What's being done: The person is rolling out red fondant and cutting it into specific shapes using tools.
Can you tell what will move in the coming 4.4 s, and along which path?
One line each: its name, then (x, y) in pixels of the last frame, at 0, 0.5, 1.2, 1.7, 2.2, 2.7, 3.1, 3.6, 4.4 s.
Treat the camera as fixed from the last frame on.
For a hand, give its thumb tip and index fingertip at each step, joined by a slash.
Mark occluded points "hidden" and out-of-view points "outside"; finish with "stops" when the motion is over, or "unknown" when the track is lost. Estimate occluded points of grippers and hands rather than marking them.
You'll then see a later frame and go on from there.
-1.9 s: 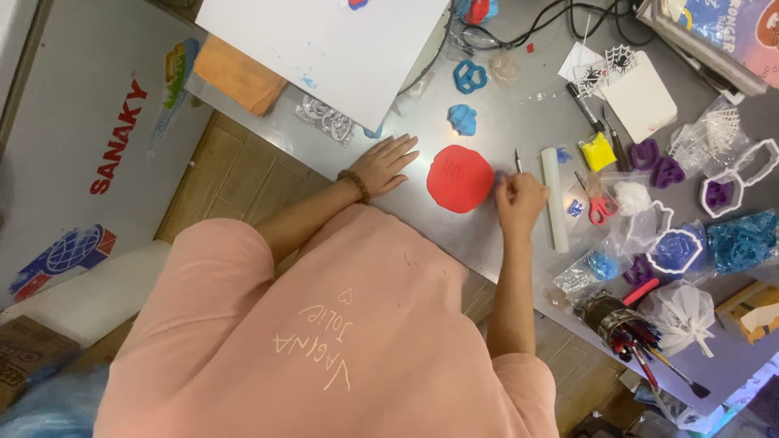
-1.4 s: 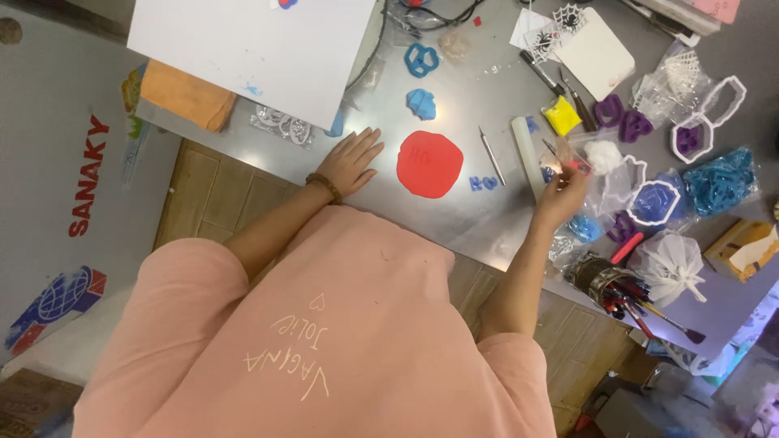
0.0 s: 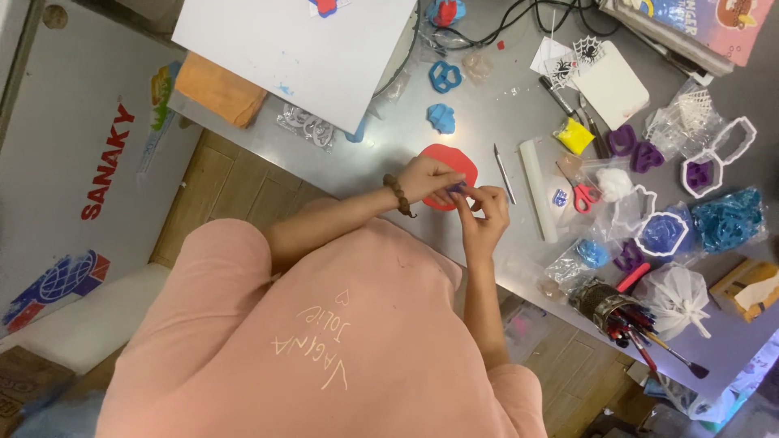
small blue letter cutter: (456, 187) (456, 174) (454, 170) (454, 170) (455, 170) (459, 169) (493, 151) (489, 139) (489, 139)
small blue letter cutter: (560, 198) (560, 198) (560, 198) (560, 198) (560, 198) (560, 198) (560, 198) (569, 192) (499, 180)
left hand: (459, 174)/(457, 188) (393, 171)/(402, 145) stops
right hand: (455, 194)/(464, 188) (454, 179)/(460, 178) (452, 174)/(458, 172) (453, 174)/(459, 172) (453, 173)/(458, 171) (461, 171)/(464, 169) (503, 150)/(509, 149) (565, 191)/(574, 187) (501, 180)/(510, 178)

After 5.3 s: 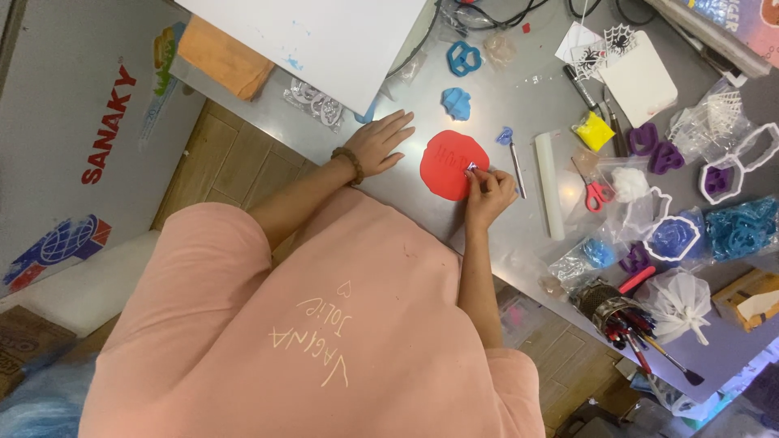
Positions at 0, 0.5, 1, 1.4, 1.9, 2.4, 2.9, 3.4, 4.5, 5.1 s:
silver craft knife: (517, 168) (517, 168) (517, 168) (517, 166) (531, 153) (512, 173) (488, 169) (476, 145) (480, 147) (486, 154)
small blue letter cutter: (471, 167) (474, 166) (508, 180) hidden hidden hidden (533, 193) stops
left hand: (399, 156)/(411, 129) (400, 155)/(412, 128) (399, 156)/(412, 130) (399, 155)/(411, 128) (396, 174)/(403, 148) (397, 178)/(402, 149) (388, 172)/(403, 150) (386, 172)/(403, 152) (387, 171)/(402, 150) (423, 193)/(449, 154)
right hand: (468, 172)/(477, 172) (468, 170)/(475, 171) (510, 172)/(515, 174) (524, 186)/(529, 183) (531, 171)/(533, 162) (482, 209)/(507, 163) (488, 161)/(481, 161) (474, 137)/(475, 142) (477, 138)/(477, 145) (483, 144)/(482, 153)

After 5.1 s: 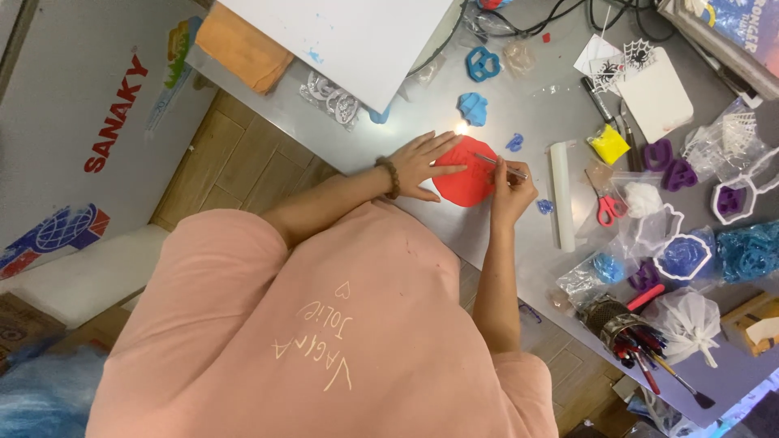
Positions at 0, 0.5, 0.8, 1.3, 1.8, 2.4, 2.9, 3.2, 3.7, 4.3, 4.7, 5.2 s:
silver craft knife: (502, 167) (510, 172) (516, 177) (530, 178) (532, 178) (500, 189) (461, 173) (459, 171) (454, 169) (446, 173) (443, 178) (445, 186)
left hand: (438, 201)/(467, 164) (432, 196)/(459, 156) (435, 192)/(455, 155) (434, 190)/(455, 153) (436, 188)/(453, 152) (410, 177)/(419, 141) (404, 178)/(412, 144) (403, 177)/(411, 145) (403, 177)/(409, 147) (402, 175)/(408, 147) (403, 191)/(415, 168) (423, 188)/(424, 164)
right hand: (501, 157)/(499, 166) (510, 165)/(508, 173) (517, 169)/(516, 177) (527, 170)/(526, 176) (529, 171)/(531, 176) (510, 182)/(513, 188) (458, 170)/(461, 169) (456, 166)/(458, 164) (452, 162)/(454, 161) (444, 170)/(446, 166) (440, 177)/(443, 171) (443, 189)/(445, 178)

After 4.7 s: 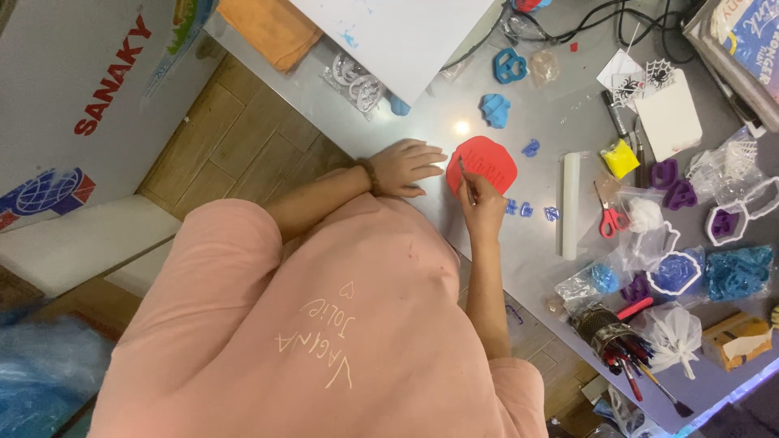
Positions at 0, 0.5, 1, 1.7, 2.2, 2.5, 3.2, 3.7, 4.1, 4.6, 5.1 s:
silver craft knife: (467, 181) (468, 189) (485, 197) (505, 207) (524, 212) (534, 218) (547, 205) (553, 192) (553, 187) (547, 183) (552, 181)
left hand: (424, 190)/(440, 168) (444, 188)/(448, 165) (458, 188)/(470, 139) (464, 189)/(477, 140) (465, 188)/(479, 141) (465, 188)/(480, 141) (468, 188)/(482, 141) (468, 190)/(483, 142) (468, 237)/(505, 221) (467, 248)/(501, 229) (466, 247)/(498, 229)
right hand: (464, 179)/(468, 174) (466, 192)/(469, 181) (483, 199)/(484, 188) (504, 213)/(502, 201) (523, 219)/(519, 206) (528, 221)/(525, 208) (548, 212)/(542, 201) (553, 201)/(543, 192) (550, 195)/(538, 186) (547, 193)/(536, 185) (555, 188)/(544, 180)

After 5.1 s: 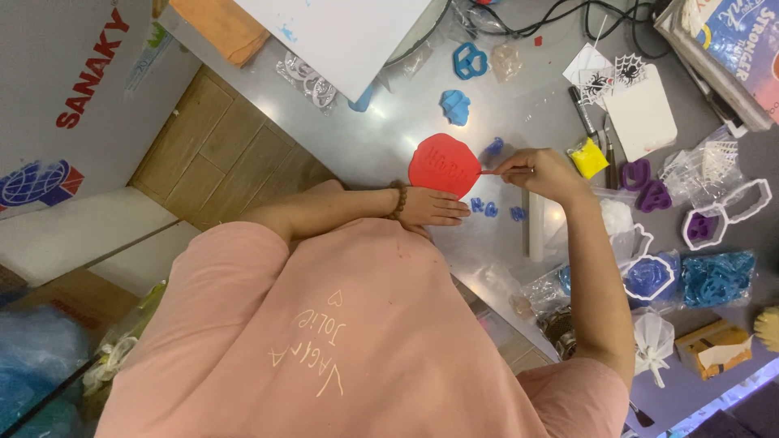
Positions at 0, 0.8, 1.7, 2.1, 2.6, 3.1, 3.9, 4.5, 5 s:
red fondant sheet: (444, 167) (444, 167) (444, 167) (444, 167) (444, 167) (444, 167) (444, 167) (460, 163) (462, 163)
silver craft knife: (505, 172) (545, 169) (501, 179) (501, 178) (504, 182) (512, 186) (574, 178) (525, 138) (527, 133)
left hand: (428, 242)/(460, 222) (430, 241)/(463, 224) (407, 177)/(422, 146) (408, 176)/(422, 146) (408, 173)/(421, 145) (407, 172)/(419, 144) (424, 148)/(440, 129) (482, 138)/(486, 136) (496, 139)/(496, 129)
right hand: (508, 179)/(497, 171) (531, 176)/(529, 166) (499, 173)/(498, 174) (501, 173)/(499, 174) (502, 178)/(502, 178) (509, 181)/(509, 181) (554, 178)/(554, 170) (496, 149)/(506, 146) (499, 144)/(512, 143)

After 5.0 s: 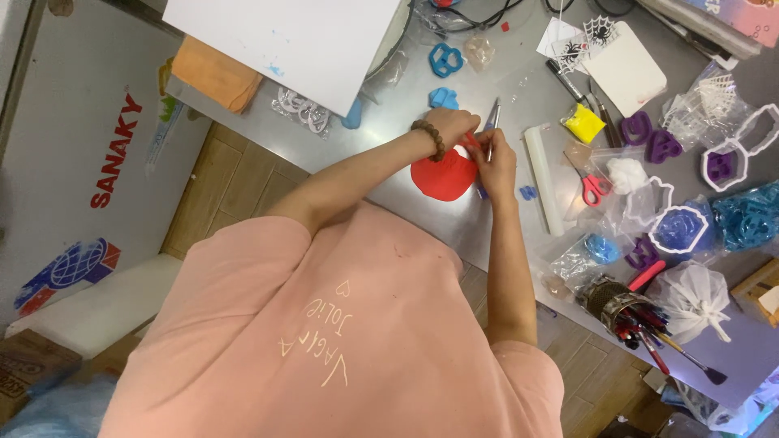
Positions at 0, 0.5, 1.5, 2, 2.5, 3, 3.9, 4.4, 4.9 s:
red fondant sheet: (443, 170) (446, 170) (444, 172) (440, 176) (437, 173) (444, 175) (453, 172) (447, 160) (420, 169)
silver craft knife: (493, 129) (508, 122) (508, 150) (503, 168) (466, 200) (442, 197) (465, 210) (549, 232) (525, 208)
left hand: (469, 141)/(466, 131) (474, 136)/(466, 131) (421, 147)/(427, 133) (347, 158)/(343, 150) (399, 170)/(392, 169) (404, 221)/(402, 214) (444, 159)/(441, 154) (434, 145)/(430, 139) (409, 145)/(413, 129)
right hand: (470, 145)/(481, 141) (484, 131)/(496, 125) (482, 162)/(494, 156) (477, 180)/(486, 169) (442, 199)/(450, 199) (415, 194)/(433, 197) (436, 207)/(453, 215) (517, 232)/(533, 237) (486, 236)/(500, 230)

